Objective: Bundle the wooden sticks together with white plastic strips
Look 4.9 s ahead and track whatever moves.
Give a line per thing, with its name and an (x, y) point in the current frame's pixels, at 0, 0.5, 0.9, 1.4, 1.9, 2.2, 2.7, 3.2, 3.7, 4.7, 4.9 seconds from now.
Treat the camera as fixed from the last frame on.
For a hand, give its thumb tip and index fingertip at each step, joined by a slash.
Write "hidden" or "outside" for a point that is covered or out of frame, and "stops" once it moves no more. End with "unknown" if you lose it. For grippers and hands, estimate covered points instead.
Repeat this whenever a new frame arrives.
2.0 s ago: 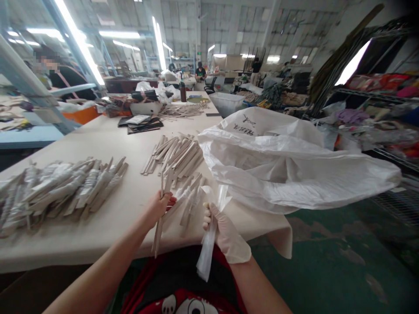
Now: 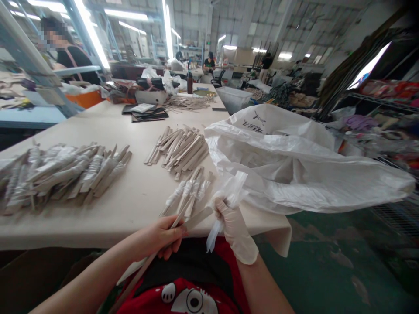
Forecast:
handful of flat wooden sticks: (172, 230) (169, 230) (176, 225) (178, 218) (162, 214) (166, 193) (195, 196) (198, 225) (198, 224) (187, 203) (186, 194)
bunch of white plastic strips: (221, 214) (223, 206) (219, 224) (201, 232) (211, 229) (210, 223) (204, 219) (217, 222) (215, 226) (212, 234) (217, 223)
left hand: (190, 231)/(182, 239) (185, 229)/(179, 238) (190, 225)/(187, 229) (187, 217)/(182, 226) (179, 204)/(180, 210) (180, 195)/(180, 196) (202, 200)/(197, 205) (210, 225)/(207, 239) (210, 223)/(208, 237) (188, 208)/(185, 220) (185, 202)/(185, 200)
right hand: (215, 198)/(219, 205) (214, 199)/(220, 210) (204, 206)/(209, 216) (214, 198)/(210, 204) (212, 198)/(207, 198) (218, 198)/(211, 196) (192, 223)/(192, 229) (224, 191)/(220, 200) (221, 192)/(217, 201) (217, 200)/(209, 198) (225, 198)/(219, 192)

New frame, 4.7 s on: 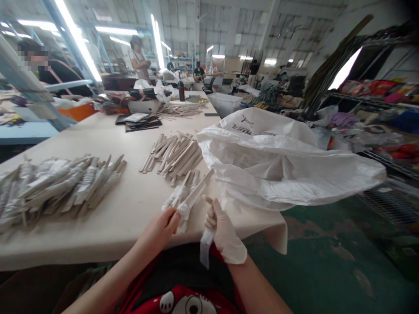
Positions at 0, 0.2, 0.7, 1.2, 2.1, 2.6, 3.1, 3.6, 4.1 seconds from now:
handful of flat wooden sticks: (183, 208) (181, 199) hidden hidden hidden hidden hidden hidden hidden
bunch of white plastic strips: (208, 236) (212, 226) (209, 227) (211, 225) hidden hidden (225, 205) (237, 194) (229, 225)
handful of flat wooden sticks: hidden hidden hidden hidden (185, 154) (157, 167) (165, 205) (168, 205) (167, 210)
left hand: (183, 213)/(181, 225) (180, 207)/(181, 205) (212, 220)/(210, 219) (207, 193)/(206, 197) (190, 162)/(188, 159) (169, 162)/(170, 170) (159, 222)/(156, 232) (169, 220)/(168, 226) (172, 223)/(167, 227)
right hand: (211, 202)/(204, 202) (219, 200)/(213, 195) (217, 202)/(208, 199) unknown

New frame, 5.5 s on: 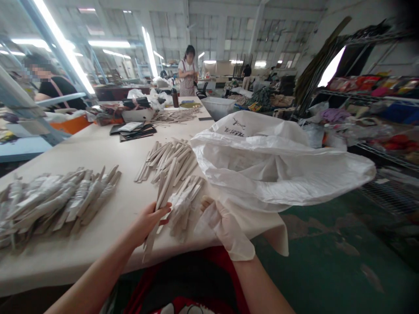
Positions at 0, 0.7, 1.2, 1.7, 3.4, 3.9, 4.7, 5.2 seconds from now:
bunch of white plastic strips: (209, 219) (201, 221) (225, 197) (228, 192) (215, 215) (231, 205) (224, 199) (200, 210)
handful of flat wooden sticks: (160, 203) (187, 208) (168, 233) (160, 242) (187, 200) (176, 212) (173, 224) (175, 215)
left hand: (173, 205)/(173, 205) (193, 217)/(189, 218) (167, 253)/(166, 263) (160, 252)/(158, 272) (186, 214)/(183, 217) (180, 223)/(181, 228) (172, 237)/(169, 236) (181, 228)/(180, 228)
right hand: (215, 201)/(208, 199) (198, 215)/(200, 225) (216, 198)/(218, 207) (219, 199)/(220, 207) (217, 195)/(210, 190) (218, 201)/(217, 211) (217, 201)/(216, 208) (191, 220)/(191, 225)

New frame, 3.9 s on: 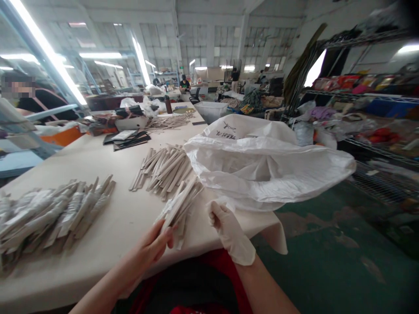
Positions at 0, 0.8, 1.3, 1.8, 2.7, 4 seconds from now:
bunch of white plastic strips: (224, 207) (216, 201) (194, 214) (185, 229) hidden hidden
handful of flat wooden sticks: (170, 218) (168, 230) (169, 221) (173, 221) (152, 202) (184, 218)
left hand: (174, 229)/(175, 234) (167, 244)/(164, 244) (176, 234)/(175, 234) (176, 237)/(173, 239) (162, 206)/(158, 211) (197, 222)/(195, 228)
right hand: (211, 204)/(211, 214) (210, 204)/(210, 211) (185, 225)/(186, 230) (191, 216)/(177, 224) (248, 158)/(246, 156) (227, 209)/(228, 219)

